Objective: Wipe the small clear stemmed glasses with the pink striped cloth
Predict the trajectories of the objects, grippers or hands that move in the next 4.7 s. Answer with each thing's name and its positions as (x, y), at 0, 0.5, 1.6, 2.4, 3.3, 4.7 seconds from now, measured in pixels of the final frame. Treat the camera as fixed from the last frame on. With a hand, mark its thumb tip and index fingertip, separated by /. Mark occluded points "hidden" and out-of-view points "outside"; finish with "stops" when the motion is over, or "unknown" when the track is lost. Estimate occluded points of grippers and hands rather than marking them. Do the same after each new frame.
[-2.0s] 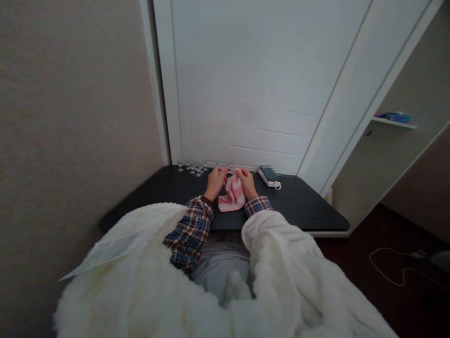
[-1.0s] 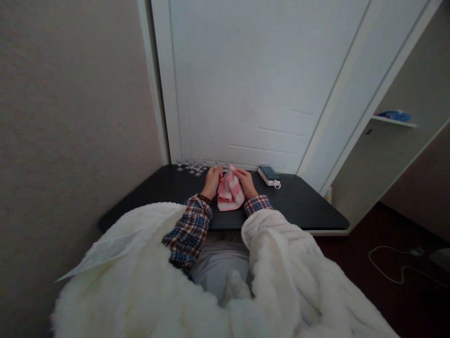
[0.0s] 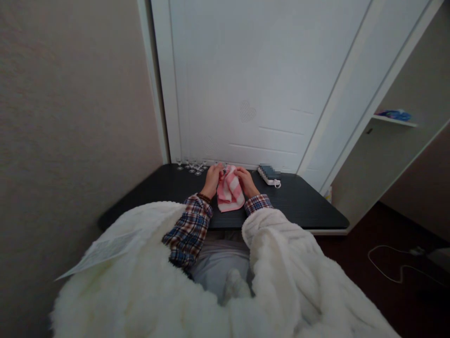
left hand: (222, 164)/(222, 171) (223, 164)/(221, 170) (223, 167)/(220, 172) (229, 169)/(227, 172) (231, 172)/(230, 171) (232, 173)/(229, 171)

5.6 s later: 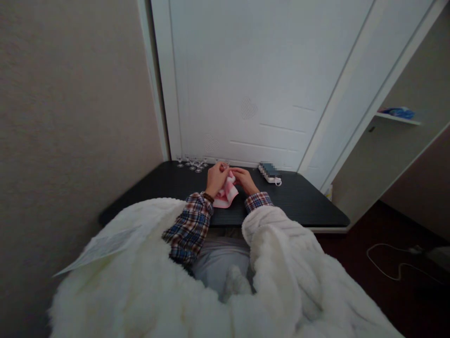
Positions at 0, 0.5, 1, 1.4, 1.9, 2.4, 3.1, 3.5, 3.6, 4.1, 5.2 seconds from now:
left hand: (229, 169)/(228, 167) (229, 166)/(227, 166) (230, 167)/(229, 167) (230, 167)/(228, 169) (229, 170)/(229, 169) (232, 171)/(230, 174) stops
right hand: (231, 173)/(228, 171) (228, 172)/(226, 169) (227, 172)/(224, 170) (227, 171)/(225, 174) (228, 171)/(228, 173) (234, 166)/(230, 171) (232, 168)/(233, 169) (236, 166)/(235, 169) stops

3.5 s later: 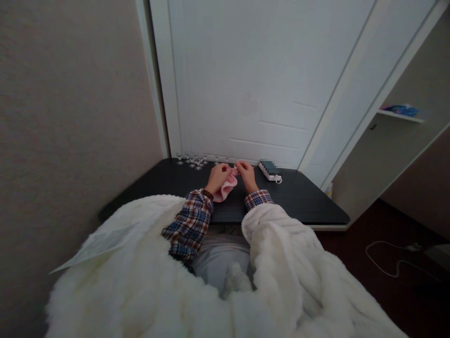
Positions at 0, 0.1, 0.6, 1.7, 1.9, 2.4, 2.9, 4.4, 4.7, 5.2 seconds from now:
left hand: (231, 170)/(232, 172) (232, 170)/(232, 172) (232, 170)/(233, 172) (232, 170)/(234, 172) (232, 171)/(234, 172) (232, 170)/(233, 172) (233, 170)/(233, 172) (238, 172)/(236, 173) (239, 176)/(238, 173) (236, 172)/(236, 174)

